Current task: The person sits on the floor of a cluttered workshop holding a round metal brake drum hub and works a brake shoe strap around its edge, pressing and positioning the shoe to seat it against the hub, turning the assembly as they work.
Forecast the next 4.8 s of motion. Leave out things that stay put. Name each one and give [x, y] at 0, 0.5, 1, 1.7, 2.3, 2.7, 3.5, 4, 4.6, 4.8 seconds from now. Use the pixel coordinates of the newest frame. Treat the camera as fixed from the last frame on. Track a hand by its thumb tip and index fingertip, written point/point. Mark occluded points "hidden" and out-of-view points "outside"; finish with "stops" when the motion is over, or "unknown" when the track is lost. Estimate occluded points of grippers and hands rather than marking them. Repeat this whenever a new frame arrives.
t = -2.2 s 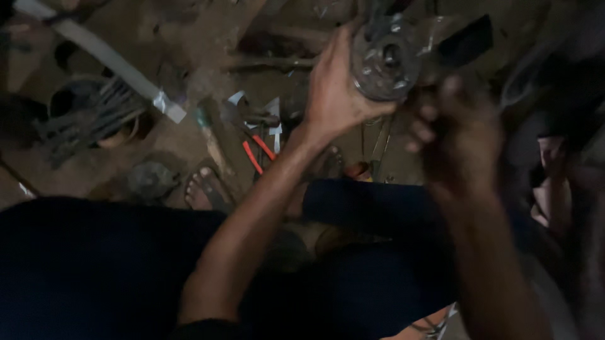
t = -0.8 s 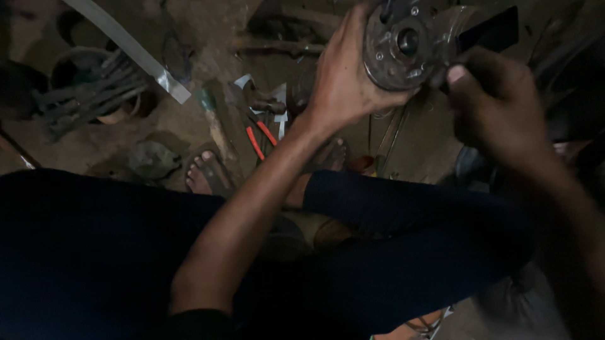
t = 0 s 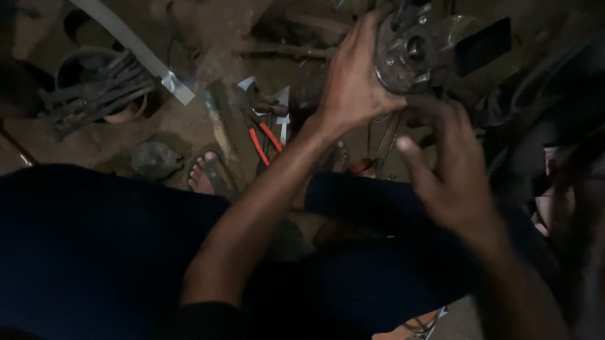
round metal hub with black cable: [410, 51] [405, 47] [402, 52] [401, 51] [398, 54] [399, 53] [397, 51] [397, 52] [389, 56] [379, 55]
T-handle metal wrench: hidden hidden [437, 26] [444, 79] [439, 54] [435, 39] [438, 93] [440, 73] hidden hidden
left hand: [421, 95]/[381, 8] [416, 94]/[382, 4] [409, 96]/[379, 9] [405, 94]/[379, 9] [406, 98]/[378, 9] [406, 95]/[375, 11] [409, 92]/[376, 7] [405, 90]/[377, 8] [385, 79]/[374, 8] [391, 88]/[368, 9]
right hand: [400, 139]/[419, 94] [410, 118]/[407, 92] outside/[442, 0] [479, 144]/[474, 120] unknown

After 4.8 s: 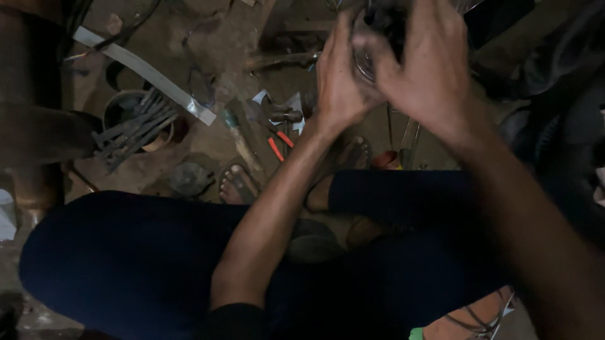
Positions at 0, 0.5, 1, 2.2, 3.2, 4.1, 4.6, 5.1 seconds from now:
round metal hub with black cable: [376, 45] [389, 45] [401, 41] [386, 59] [376, 50] [387, 51] [389, 54] [386, 62]
T-handle metal wrench: hidden hidden [418, 15] hidden [426, 42] [436, 53] [441, 66] [435, 66]
left hand: [395, 76]/[356, 3] [411, 85]/[369, 4] [414, 84]/[371, 2] [392, 103]/[361, 23] [399, 83]/[345, 20] [409, 88]/[348, 21] [416, 87]/[352, 22] [414, 94]/[348, 35]
right hand: [368, 33]/outside outside/[409, 2] [450, 18]/outside unknown

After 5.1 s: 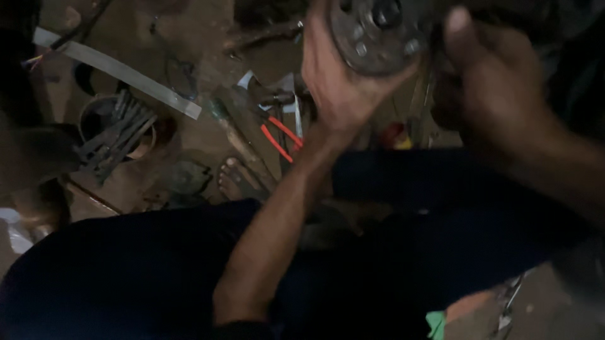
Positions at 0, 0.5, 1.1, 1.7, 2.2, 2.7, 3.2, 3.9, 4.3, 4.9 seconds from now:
round metal hub with black cable: [380, 23] [386, 9] [385, 20] [399, 17] [404, 7] [398, 13] [387, 16] [381, 12] [370, 18] [359, 53]
T-handle metal wrench: [444, 20] [437, 19] [434, 34] [435, 52] [435, 69] [432, 61] [420, 61] [438, 37] [431, 46] hidden
left hand: [418, 59]/outside [402, 71]/outside [399, 71]/outside [413, 70]/outside [416, 67]/outside [415, 64]/outside [406, 72]/outside [399, 74]/outside [392, 78]/outside [378, 102]/outside
right hand: [453, 22]/[439, 66] [428, 16]/outside [429, 25]/[426, 4] outside [503, 2]/outside [430, 97]/outside [400, 92]/[424, 5] [428, 53]/[438, 23] [431, 67]/[422, 44] [342, 111]/[346, 99]

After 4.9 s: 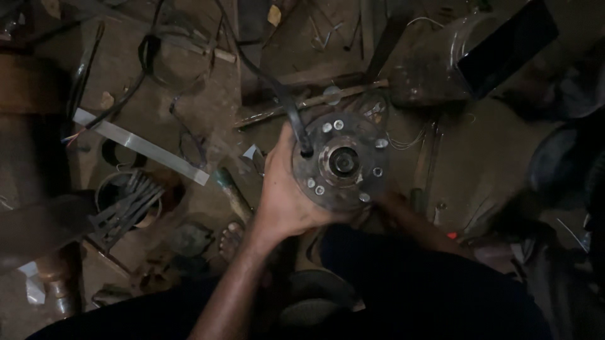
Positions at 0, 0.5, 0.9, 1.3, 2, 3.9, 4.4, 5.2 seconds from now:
round metal hub with black cable: [340, 162] [347, 138] [355, 128] [355, 121] [360, 123] hidden [386, 130] [393, 140]
small dark metal spanner: hidden [493, 61] [447, 133] [418, 132] [408, 133] hidden [447, 132] [462, 144]
left hand: [359, 208]/[325, 116] [366, 186]/[331, 102] [358, 195]/[341, 79] [377, 146]/[352, 65] [375, 120]/[361, 86] unknown
right hand: [349, 173]/[354, 161] [499, 65]/[525, 56] [432, 136]/[434, 122] [407, 139]/[413, 115] [402, 143]/[404, 122] [424, 158]/[437, 136] [446, 136]/[452, 134] [487, 158]/[473, 152]

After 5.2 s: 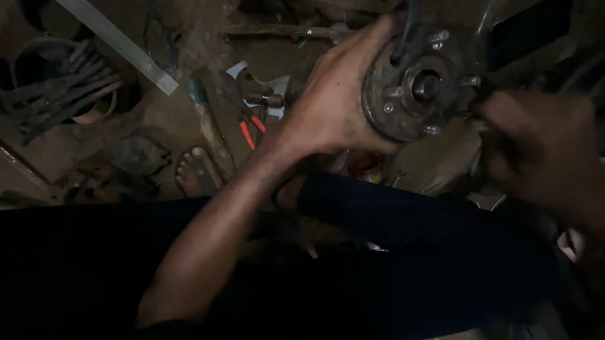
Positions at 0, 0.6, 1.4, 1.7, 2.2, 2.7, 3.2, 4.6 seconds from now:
round metal hub with black cable: [420, 85] [427, 69] [423, 53] [417, 57] [411, 60] [406, 62] [406, 38] [380, 31]
small dark metal spanner: [473, 109] [469, 106] [511, 82] [474, 75] [439, 97] [512, 75] [502, 68] hidden
left hand: [396, 143]/[393, 16] [415, 120]/[404, 6] [414, 120]/outside [409, 125]/outside [403, 127]/outside [384, 118]/[405, 5] [422, 92]/outside [401, 95]/outside
right hand: [488, 127]/[482, 118] [487, 89]/[477, 108] [525, 89]/[531, 80] [484, 92]/[504, 70] [440, 96]/[468, 83] [528, 82]/[529, 63] [524, 72]/[525, 52] [471, 52]/[461, 54]

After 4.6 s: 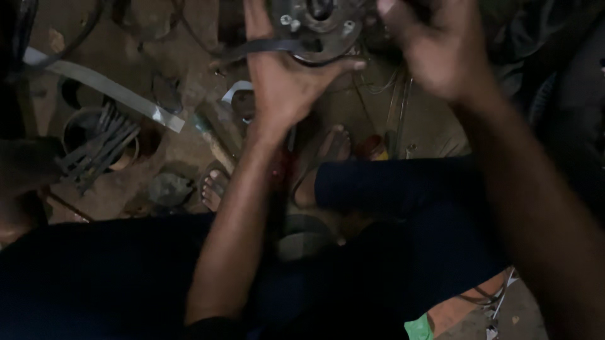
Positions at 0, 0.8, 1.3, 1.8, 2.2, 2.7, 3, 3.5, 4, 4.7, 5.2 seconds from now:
round metal hub with black cable: [319, 17] [331, 11] [323, 14] [324, 26] [332, 33] [336, 16] [325, 21] [319, 25] [317, 23] [322, 21] [317, 31]
small dark metal spanner: hidden [386, 13] [376, 15] [380, 16] [383, 17] [387, 18] [372, 25] [367, 33] [368, 31] [370, 28] [368, 21]
left hand: [361, 65]/outside [361, 56]/outside [359, 57]/outside [357, 52]/outside [360, 69]/[335, 33] [365, 62]/outside [357, 67]/outside [353, 65]/outside [354, 55]/outside [354, 69]/outside [350, 74]/outside
right hand: [398, 5]/[395, 11] [399, 6]/[400, 5] [386, 24]/[386, 6] [370, 25]/[389, 6] [421, 44]/[406, 27] [397, 25]/[394, 13] [396, 39]/[368, 26] [382, 41]/[378, 23] [374, 57]/[379, 29] [386, 37]/[377, 26] [389, 45]/[363, 39]

